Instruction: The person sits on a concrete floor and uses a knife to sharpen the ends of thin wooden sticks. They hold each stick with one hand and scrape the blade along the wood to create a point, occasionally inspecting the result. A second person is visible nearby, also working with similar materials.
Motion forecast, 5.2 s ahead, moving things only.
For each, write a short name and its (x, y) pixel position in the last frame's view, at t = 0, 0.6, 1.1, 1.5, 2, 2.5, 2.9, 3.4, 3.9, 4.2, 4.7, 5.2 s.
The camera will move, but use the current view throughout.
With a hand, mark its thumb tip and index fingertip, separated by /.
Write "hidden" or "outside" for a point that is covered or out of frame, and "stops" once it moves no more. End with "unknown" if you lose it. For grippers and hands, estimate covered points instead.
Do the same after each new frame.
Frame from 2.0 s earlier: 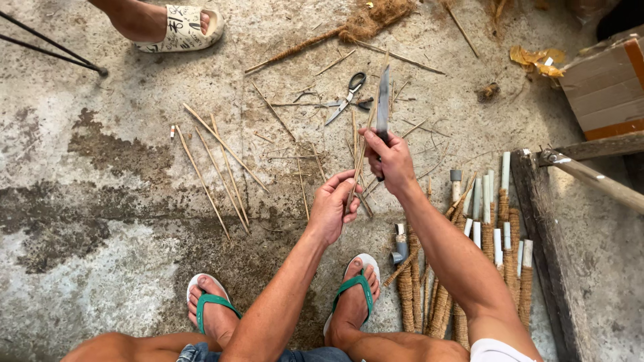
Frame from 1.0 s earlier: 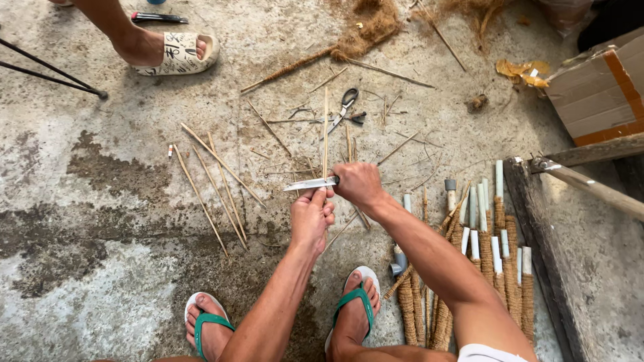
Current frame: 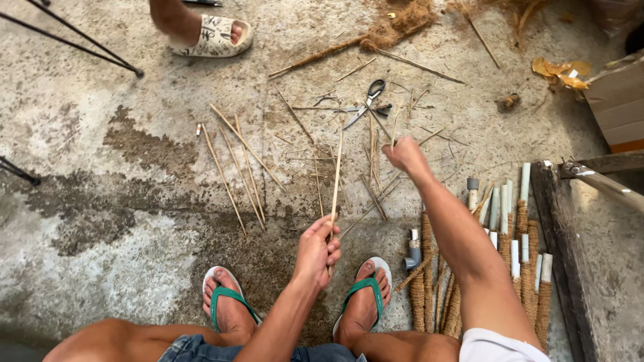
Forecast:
black-handled knife: (393, 139) (331, 192) (363, 146) (392, 134) (359, 156) (335, 197) (336, 185) (332, 191) (343, 178) (393, 144) (385, 132) (353, 175)
thin wooden stick: (335, 201) (325, 175) (346, 202) (343, 205) (340, 204) (321, 210) (327, 212) (326, 213) (339, 222) (347, 223) (345, 216) (326, 234)
left hand: (329, 225)/(336, 216) (320, 199)/(324, 193) (339, 217)/(345, 205) (337, 227)/(342, 216) (334, 216)/(340, 209) (318, 208)/(325, 207) (325, 212)/(333, 208) (324, 208)/(332, 206) (339, 220)/(346, 214) (346, 225)/(354, 221) (342, 221)/(347, 213) (328, 203)/(334, 191)
right hand: (384, 149)/(391, 157) (336, 188)/(343, 191) (369, 145)/(373, 149) (386, 142)/(392, 151) (342, 168)/(337, 172) (333, 201)/(342, 202) (340, 183)/(348, 192) (336, 190)/(346, 192) (354, 172)/(362, 181) (387, 145)/(392, 151) (364, 144)/(359, 144) (341, 174)/(347, 177)

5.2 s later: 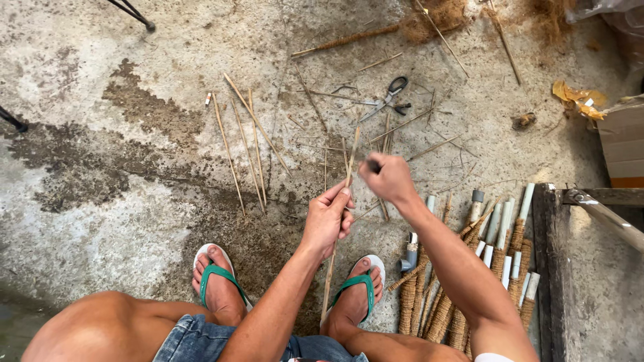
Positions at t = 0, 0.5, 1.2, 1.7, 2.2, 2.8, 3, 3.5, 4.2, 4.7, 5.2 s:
black-handled knife: (372, 166) (362, 161) (399, 147) (367, 159) (353, 178) (384, 130) (380, 142) (379, 135) (340, 134) (340, 52) (251, 132)
thin wooden stick: (340, 223) (339, 233) (340, 229) (340, 237) (339, 235) (338, 222) (337, 237) (339, 203) (281, 209) (217, 204) (199, 236)
left hand: (347, 191)/(354, 180) (347, 197)/(353, 186) (351, 198)/(357, 187) (352, 204)/(355, 191) (350, 201)/(350, 188) (351, 199)/(350, 185) (349, 195)/(350, 187) (347, 181)/(350, 177) (303, 154)/(304, 178) (259, 104)/(290, 69) (239, 145)/(259, 125)
right hand: (361, 164)/(366, 168) (367, 164)/(373, 171) (393, 146)/(397, 149) (374, 155)/(380, 169) (358, 175)/(364, 177) (364, 153)/(359, 148) (356, 157)/(353, 163) (357, 145)/(360, 157) (321, 138)/(329, 163) (330, 84)/(311, 75) (259, 147)/(264, 142)

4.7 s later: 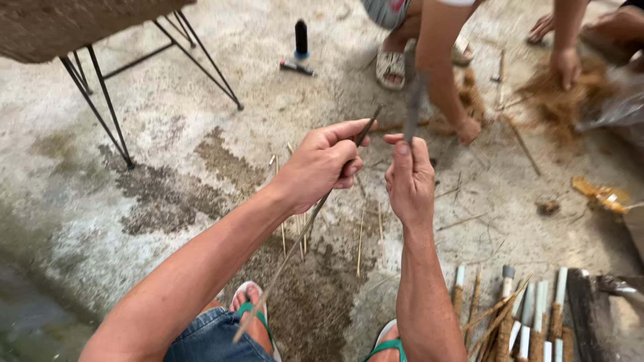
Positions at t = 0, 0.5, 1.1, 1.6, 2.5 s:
black-handled knife: (411, 126) (339, 174) (340, 176) (338, 175) (371, 167)
thin wooden stick: (314, 216) (289, 245) (284, 251) (278, 253) (291, 242)
left hand: (358, 151)/(377, 134) (331, 181)/(344, 171) (330, 190)/(343, 176) (327, 188)/(341, 177) (332, 200)/(340, 193)
right hand: (402, 144)/(389, 139) (344, 184)/(346, 182) (348, 185)/(349, 189) (344, 184)/(346, 186) (357, 173)/(352, 171)

